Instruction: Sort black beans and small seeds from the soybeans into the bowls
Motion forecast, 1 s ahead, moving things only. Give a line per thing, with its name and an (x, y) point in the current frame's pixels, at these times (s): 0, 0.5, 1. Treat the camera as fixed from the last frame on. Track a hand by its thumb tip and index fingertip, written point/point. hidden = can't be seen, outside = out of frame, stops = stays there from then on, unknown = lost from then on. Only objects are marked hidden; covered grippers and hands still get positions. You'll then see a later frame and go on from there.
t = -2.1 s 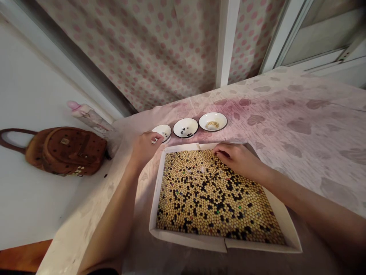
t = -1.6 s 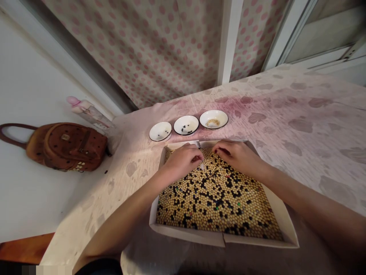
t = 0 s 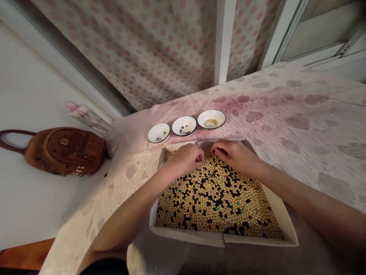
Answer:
small seed: (202, 160) (201, 160) (157, 137)
left hand: (199, 162)/(202, 165) (196, 160)/(198, 161) (157, 138)/(157, 136)

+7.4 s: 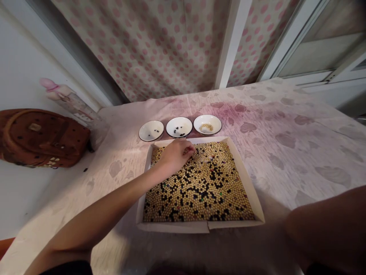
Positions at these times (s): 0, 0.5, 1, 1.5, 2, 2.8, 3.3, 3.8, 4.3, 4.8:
small seed: hidden hidden (202, 155) (204, 154) (197, 150) (154, 123) hidden hidden hidden hidden
left hand: (192, 151)/(195, 153) (197, 152)/(200, 154) (199, 154)/(202, 156) (200, 156)/(203, 158) (193, 148)/(195, 148) (155, 125)/(155, 124) (152, 136)/(154, 140) (148, 132)/(152, 134) (183, 144)/(186, 145) (184, 145)/(187, 147)

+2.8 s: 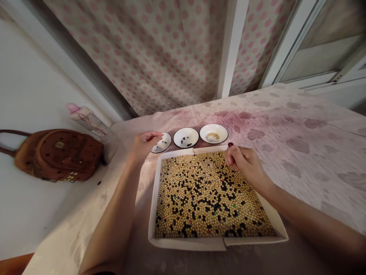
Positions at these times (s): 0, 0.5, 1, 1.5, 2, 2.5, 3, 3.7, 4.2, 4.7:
left hand: (163, 137)/(163, 136) (160, 148)/(162, 151) (157, 144)/(161, 146) (191, 154)/(194, 156) (192, 155)/(195, 157) stops
right hand: (229, 145)/(231, 165) (227, 147)/(230, 166) (227, 147)/(229, 164) (219, 159)/(214, 161) (220, 158)/(216, 160) (220, 158)/(219, 163) (218, 160)/(215, 165) (215, 162)/(214, 165) (214, 165)/(212, 168) (214, 165)/(214, 169)

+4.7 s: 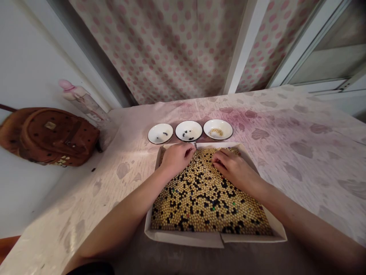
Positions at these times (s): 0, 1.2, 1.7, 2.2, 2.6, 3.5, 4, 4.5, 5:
yellow soybean: (213, 160) (224, 135) hidden hidden hidden hidden hidden hidden hidden
yellow soybean: hidden hidden hidden hidden (212, 159) (225, 138) (224, 136) hidden hidden
right hand: (217, 161)/(215, 166) (228, 136)/(224, 137) (224, 148)/(218, 150) (218, 155)/(215, 157) (214, 158)/(213, 161) (228, 140)/(226, 138) (227, 139)/(224, 138) (221, 150)/(218, 153) (218, 152)/(217, 155)

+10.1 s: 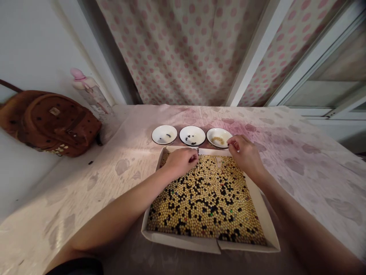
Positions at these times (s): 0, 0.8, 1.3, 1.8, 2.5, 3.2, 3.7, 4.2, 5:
yellow soybean: hidden hidden hidden hidden hidden hidden (219, 162) (221, 160) (223, 153)
right hand: (231, 145)/(229, 145) (224, 160)/(221, 163) (222, 160)/(221, 164) (219, 162)/(217, 166) (220, 162)/(217, 164) (222, 159)/(221, 163) (222, 161)/(219, 163) (224, 160)/(222, 161) (226, 154)/(224, 154)

